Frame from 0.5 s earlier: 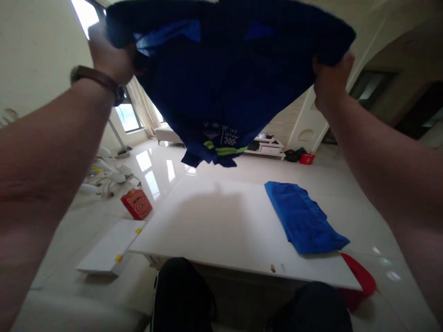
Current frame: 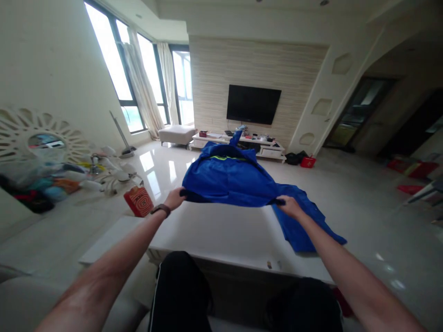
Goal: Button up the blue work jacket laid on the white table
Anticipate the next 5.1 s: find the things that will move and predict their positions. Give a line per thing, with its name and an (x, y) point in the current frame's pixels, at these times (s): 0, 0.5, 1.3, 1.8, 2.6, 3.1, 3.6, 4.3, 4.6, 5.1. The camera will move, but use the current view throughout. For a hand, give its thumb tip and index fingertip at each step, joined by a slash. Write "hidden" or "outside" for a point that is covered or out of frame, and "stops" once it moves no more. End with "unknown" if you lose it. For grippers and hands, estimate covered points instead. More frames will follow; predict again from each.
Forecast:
blue work jacket with yellow reflective stripe: (230, 177) (235, 219) (233, 218) (234, 219) (236, 210) (235, 210) (236, 211) stops
left hand: (186, 196)/(187, 194) (206, 241)/(206, 237) (227, 248)/(230, 230) (230, 238)/(229, 230) (247, 231)/(245, 239) (241, 222)/(237, 225) (241, 223)/(238, 229) (243, 225)/(238, 230) (242, 228)/(238, 232) (238, 242)/(235, 245)
right hand: (280, 204)/(275, 200) (276, 254)/(273, 251) (235, 251)/(229, 245) (237, 251)/(237, 254) (245, 220)/(243, 223) (240, 224)/(240, 227) (242, 221)/(241, 225) (242, 223)/(242, 228) (241, 225)/(241, 228) (236, 238)/(235, 241)

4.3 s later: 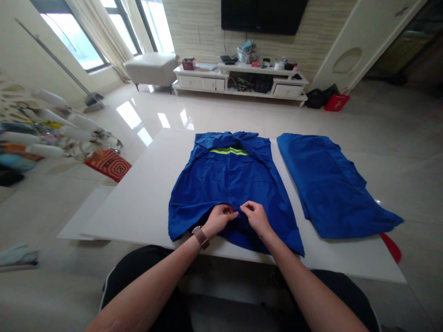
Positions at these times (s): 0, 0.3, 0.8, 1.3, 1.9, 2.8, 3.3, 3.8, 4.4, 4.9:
left hand: (243, 212)/(235, 216) (240, 218)/(234, 221) (234, 236)/(230, 237) (241, 214)/(241, 211) (235, 215)/(236, 210) (191, 233)/(191, 226) (177, 236)/(171, 239) (224, 226)/(224, 226) (230, 221)/(233, 218) (231, 219)/(235, 218)
right hand: (241, 206)/(242, 212) (240, 209)/(240, 214) (232, 231)/(230, 234) (240, 209)/(241, 211) (249, 205)/(250, 208) (237, 230)/(235, 227) (236, 228)/(233, 224) (236, 229)/(234, 226) (238, 225)/(236, 219) (238, 220)/(237, 220)

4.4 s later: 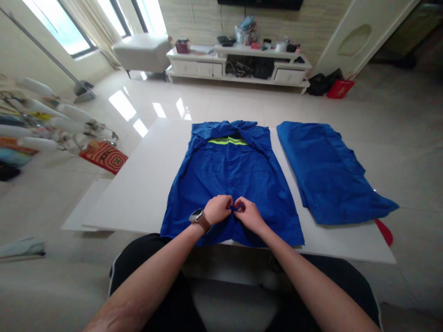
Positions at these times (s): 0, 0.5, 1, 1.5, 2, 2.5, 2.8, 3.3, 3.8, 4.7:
blue work jacket with yellow reflective stripe: (231, 181) (230, 182) (221, 183) (217, 181) (217, 183) (237, 184) (231, 184) (224, 191) (222, 199) (223, 197)
left hand: (228, 210)/(232, 208) (230, 208)/(234, 207) (230, 207)/(233, 207) (229, 207)/(233, 207) (229, 208)/(234, 209) (229, 215)/(233, 211) (228, 214)/(233, 214) (218, 211)/(226, 199) (205, 242)/(212, 205) (219, 202)/(219, 200)
right hand: (236, 213)/(234, 208) (237, 209)/(235, 209) (237, 209)/(234, 209) (238, 207)/(235, 206) (240, 206)/(235, 206) (238, 210)/(236, 210) (237, 215)/(235, 216) (236, 209)/(235, 203) (236, 222)/(231, 207) (221, 217)/(220, 210)

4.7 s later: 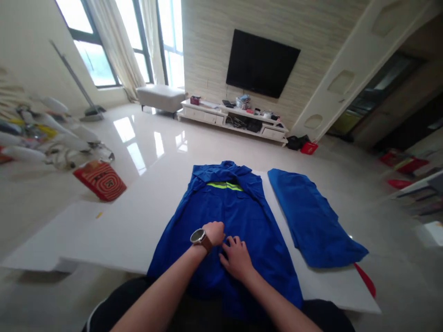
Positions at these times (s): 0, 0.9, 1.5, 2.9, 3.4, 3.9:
blue work jacket with yellow reflective stripe: (225, 231) (223, 222) stops
left hand: (222, 235)/(220, 234) (220, 236)/(223, 233) (223, 233)/(225, 232) (228, 230)/(227, 228) (226, 228)/(228, 227) (227, 225)/(228, 225)
right hand: (222, 252)/(221, 245) (229, 243)/(229, 246) (231, 243)/(227, 246) (237, 234)/(233, 231) (232, 234)/(232, 233) (236, 227)/(233, 228)

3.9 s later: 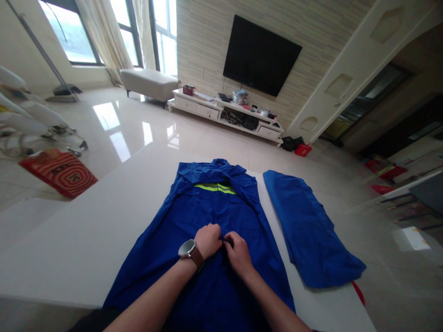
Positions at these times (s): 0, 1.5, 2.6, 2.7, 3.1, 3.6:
blue work jacket with yellow reflective stripe: (210, 235) (208, 235) (214, 236) (219, 234) (222, 230) (227, 230)
left hand: (216, 239)/(218, 238) (218, 243)/(218, 242) (218, 245)/(218, 244) (218, 245)/(219, 244) stops

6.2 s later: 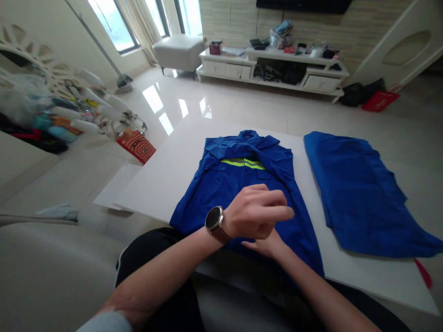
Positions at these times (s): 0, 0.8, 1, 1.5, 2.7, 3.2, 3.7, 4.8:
left hand: (282, 217)/(285, 221) (273, 209)/(260, 219) (266, 200)/(272, 213) (269, 197)/(271, 198) (328, 246)/(319, 238) unknown

